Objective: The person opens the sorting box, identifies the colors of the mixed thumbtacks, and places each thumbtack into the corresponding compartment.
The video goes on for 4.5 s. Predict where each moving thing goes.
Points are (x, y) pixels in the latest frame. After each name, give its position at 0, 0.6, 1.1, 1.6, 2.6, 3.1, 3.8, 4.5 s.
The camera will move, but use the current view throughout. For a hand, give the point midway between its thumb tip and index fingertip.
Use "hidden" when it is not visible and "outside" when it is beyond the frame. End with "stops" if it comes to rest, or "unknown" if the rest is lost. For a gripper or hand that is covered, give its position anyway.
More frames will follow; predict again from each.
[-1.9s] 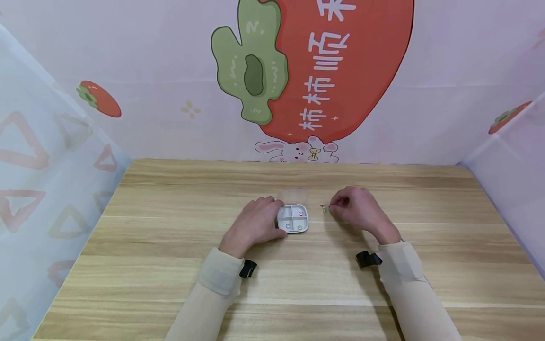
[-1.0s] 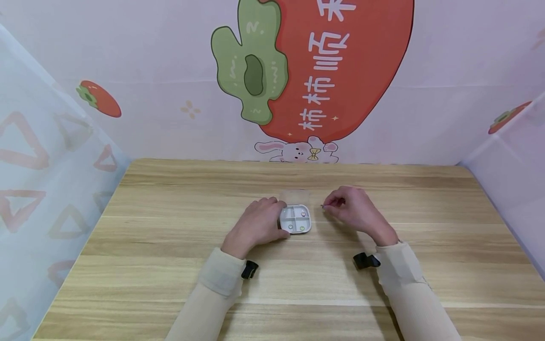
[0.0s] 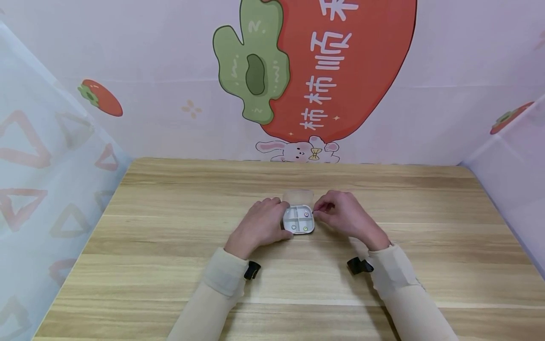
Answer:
blue thumbtack: (313, 213) (304, 220) (299, 223) (295, 225) (295, 226) (295, 226) (295, 226) hidden
right hand: (311, 215) (302, 221) (296, 225) (292, 229) unknown

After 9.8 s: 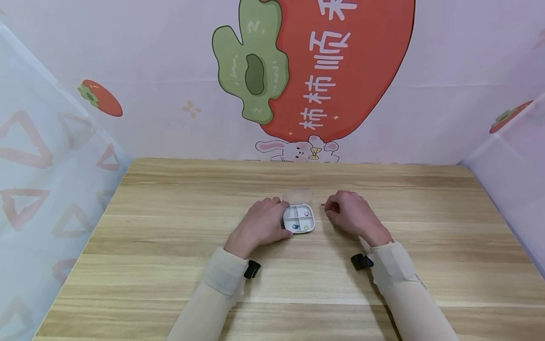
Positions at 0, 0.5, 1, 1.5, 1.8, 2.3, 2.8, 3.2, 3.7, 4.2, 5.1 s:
yellow thumbtack: (325, 209) (325, 210) (325, 209) (324, 210) (324, 210) (323, 208) (321, 209) (317, 212) (310, 216) (306, 220) (305, 224)
right hand: (323, 212) (324, 212) (324, 212) (323, 212) (323, 211) (321, 210) (319, 212) (315, 214) (308, 219) (303, 223) (301, 226)

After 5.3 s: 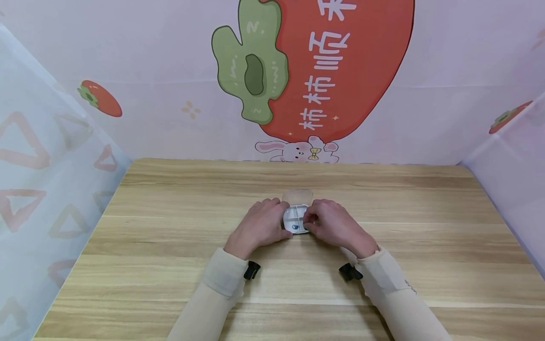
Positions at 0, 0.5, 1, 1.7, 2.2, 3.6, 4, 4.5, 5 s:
right hand: (301, 227) (300, 227) (300, 227) (300, 226) (304, 221) (322, 209) stops

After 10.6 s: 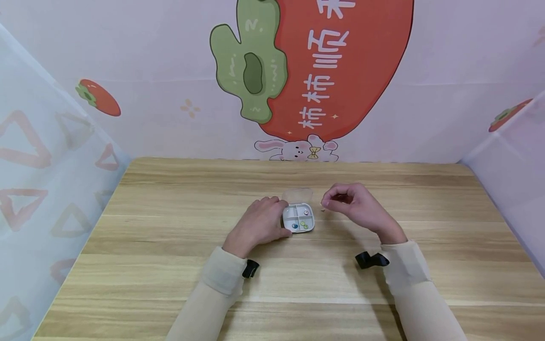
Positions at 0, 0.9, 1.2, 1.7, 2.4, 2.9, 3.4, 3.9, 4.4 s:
white thumbtack: (322, 204) (310, 209) (305, 213) (301, 216) (299, 218) stops
right hand: (320, 205) (308, 212) (302, 217) (297, 220) (296, 218) (297, 218) (297, 219) (297, 217) (309, 211)

